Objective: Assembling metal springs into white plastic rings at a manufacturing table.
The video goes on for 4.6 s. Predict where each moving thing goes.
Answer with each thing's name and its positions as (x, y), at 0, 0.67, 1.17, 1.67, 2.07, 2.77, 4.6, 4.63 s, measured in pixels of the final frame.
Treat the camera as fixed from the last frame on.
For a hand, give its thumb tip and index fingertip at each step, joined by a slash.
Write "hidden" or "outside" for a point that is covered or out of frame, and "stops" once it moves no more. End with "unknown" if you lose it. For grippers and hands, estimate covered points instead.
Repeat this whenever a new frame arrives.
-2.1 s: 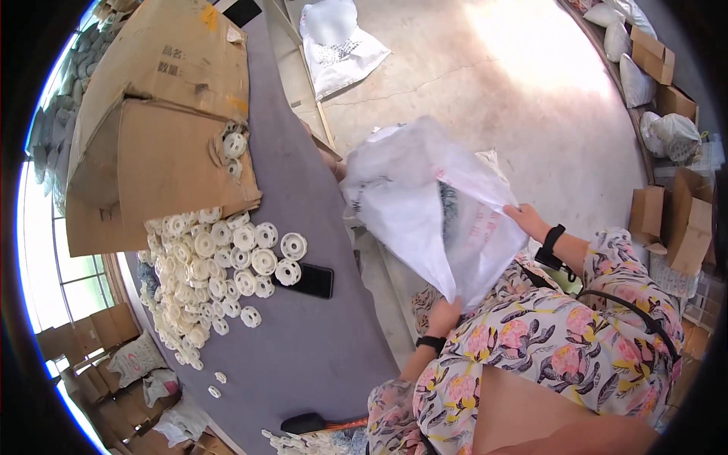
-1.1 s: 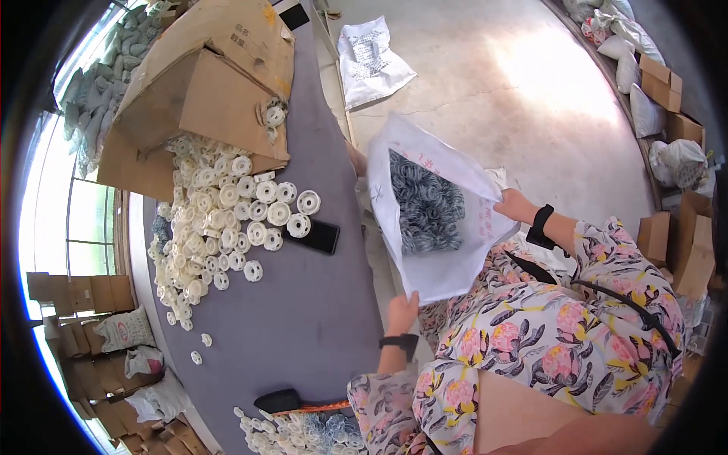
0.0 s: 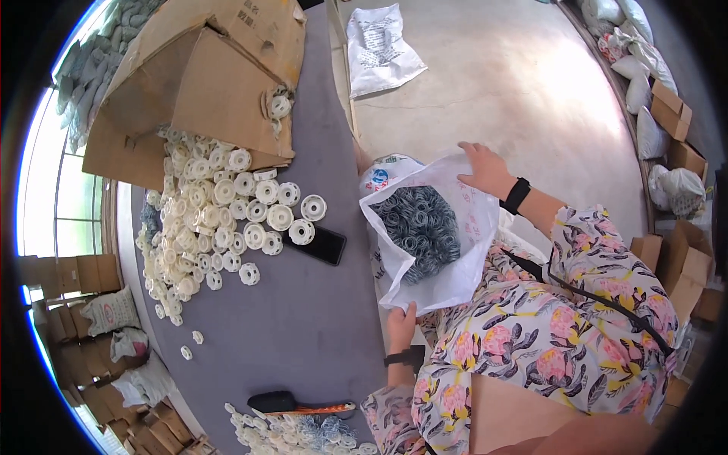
white woven sack of springs: (430, 233) (436, 225) (422, 204) (413, 224) (458, 95) stops
left hand: (411, 303)/(412, 311) (422, 284)/(425, 294) (376, 295)/(386, 304) (374, 304)/(376, 316) (403, 248)/(385, 260) (409, 284)/(407, 277) (378, 452)/(376, 446) outside/(376, 450)
right hand: (462, 175)/(465, 149) (453, 148)/(461, 146) (427, 133)/(443, 137) (392, 181)/(389, 165) (385, 219)/(387, 204) (399, 249)/(399, 237) outside/(355, 451) outside/(356, 454)

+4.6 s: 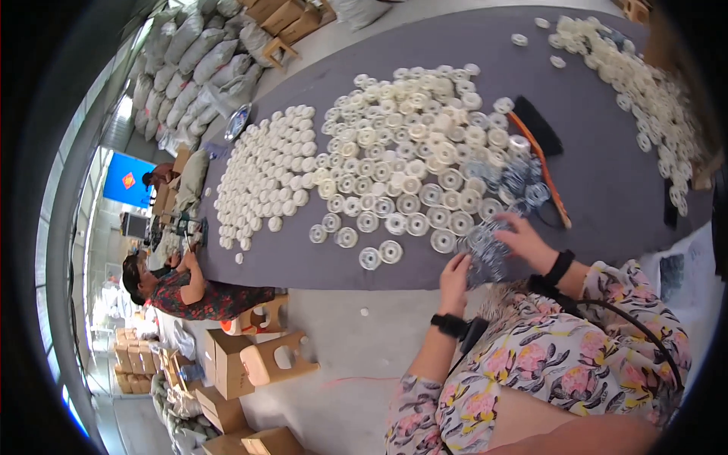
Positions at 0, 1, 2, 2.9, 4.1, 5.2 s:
large tangle of metal springs: (487, 248) (308, 247) (315, 234) stops
few linked metal springs: hidden hidden (319, 237) (429, 215) (370, 219) (380, 208)
left hand: (466, 258)/(464, 253) (292, 256)/(297, 255) (311, 239)/(311, 239) (362, 201)/(352, 192) (368, 220)/(369, 210) (373, 207)/(378, 204)
right hand: (495, 237)/(492, 222) (305, 234)/(316, 222) (316, 236)/(321, 239) (426, 201)/(421, 206) (372, 218)/(376, 217) (380, 214)/(379, 204)

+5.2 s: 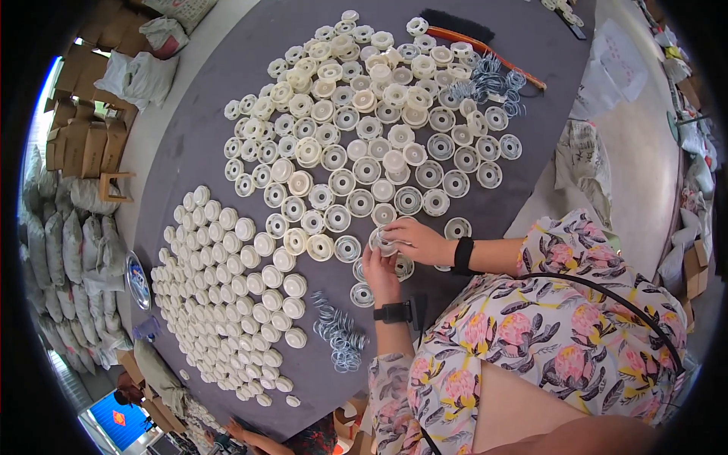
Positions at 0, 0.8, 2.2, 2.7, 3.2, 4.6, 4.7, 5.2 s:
left hand: (375, 248)/(374, 239) (377, 243)/(360, 238) (345, 228)/(325, 216) (326, 265)/(304, 258) (331, 306)/(318, 306) (363, 209)/(348, 199) (366, 209)/(352, 197) (323, 294)/(303, 285)
right hand: (398, 248)/(384, 238) (390, 239)/(387, 231) (401, 240)/(407, 244) (420, 230)/(422, 236) (392, 261)/(394, 263) (412, 227)/(403, 238) (420, 221)/(411, 231) (400, 226)/(395, 237)

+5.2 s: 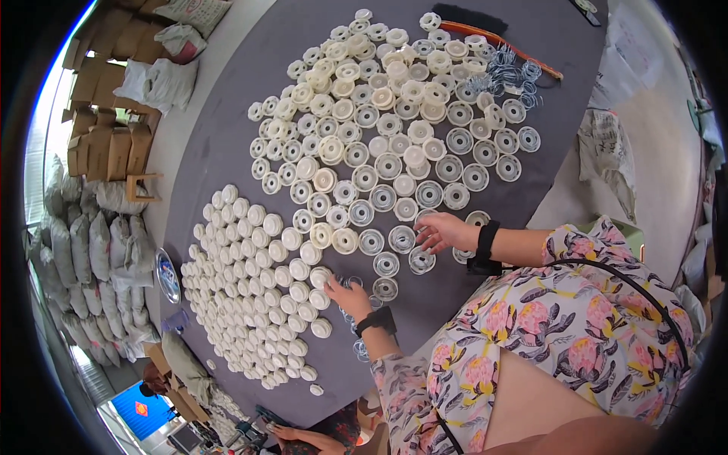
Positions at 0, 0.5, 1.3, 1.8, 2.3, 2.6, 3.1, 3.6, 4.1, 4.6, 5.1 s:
small cluster of metal springs: hidden (377, 288) (401, 235) (431, 207) (439, 207) (442, 203) (440, 200) (457, 204) (452, 217) (445, 231) (435, 252)
white plastic ring: hidden hidden hidden hidden hidden hidden (362, 210) (362, 210) (346, 229) (332, 245) (341, 261)
left hand: (349, 283)/(330, 275) (358, 290)/(352, 283) (391, 249)/(384, 243) (360, 191)/(357, 189) (361, 191)/(359, 190) (379, 188)/(376, 180) (435, 207)/(430, 185) (396, 181)/(379, 165) (358, 199)/(333, 191) (322, 247)/(326, 244) (354, 279)/(344, 281)
right hand: (421, 221)/(417, 230) (381, 270)/(379, 269) (410, 201)/(398, 216) (424, 188)/(422, 196) (436, 187)/(433, 196) (440, 186)/(435, 195) (435, 179)/(430, 188) (445, 179)/(437, 186) (439, 197)/(433, 204) (432, 211)/(425, 216) (421, 234)/(416, 238)

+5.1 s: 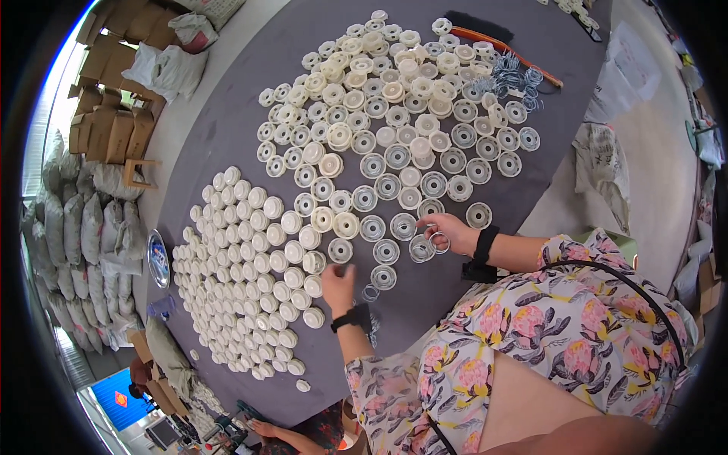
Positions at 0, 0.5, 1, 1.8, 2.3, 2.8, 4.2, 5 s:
small cluster of metal springs: (437, 240) (433, 249) (445, 235) (455, 226) (441, 246) (413, 263) hidden hidden
white plastic ring: (340, 201) (340, 201) (340, 201) (341, 199) (341, 253) (350, 278) stops
left hand: (352, 268)/(341, 270) (346, 265)/(331, 260) (341, 219)/(327, 212) (347, 208)/(338, 188) (339, 253)/(329, 249) (413, 279)/(394, 263) (364, 344)/(345, 336) (336, 313)/(326, 309)
right hand: (424, 221)/(419, 226) (418, 231)/(415, 237) (432, 215)/(427, 219) (444, 203)/(438, 211) (429, 225)/(423, 233) (402, 245)/(401, 251) (400, 258)/(397, 265) (403, 269)/(401, 276)

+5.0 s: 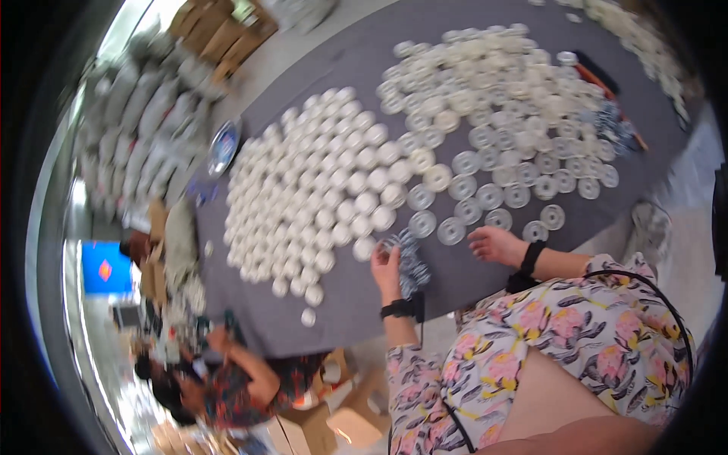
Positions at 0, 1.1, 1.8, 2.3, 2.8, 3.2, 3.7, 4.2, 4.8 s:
small cluster of metal springs: hidden hidden hidden hidden (404, 279) (411, 269) (464, 237) (497, 218) (532, 225)
single metal spring: (389, 245) (442, 156) (445, 153) hidden hidden hidden hidden hidden hidden
single metal spring: hidden hidden hidden hidden hidden hidden hidden (463, 214) (435, 181)
left hand: (395, 247)/(385, 242) (452, 164)/(431, 154) (448, 167)/(439, 150) (412, 232)/(393, 220) (412, 281)/(386, 272) (408, 277)/(395, 265) (461, 244)/(456, 241) (452, 210)/(467, 209) (442, 181)/(428, 173)
right hand: (477, 232)/(471, 238) (539, 198)/(531, 202) (544, 197)/(536, 202) (528, 204)/(520, 210) (475, 236)/(470, 244) (467, 240)/(459, 245) (464, 233)/(457, 225) (491, 209)/(487, 207) (520, 203)/(514, 208)

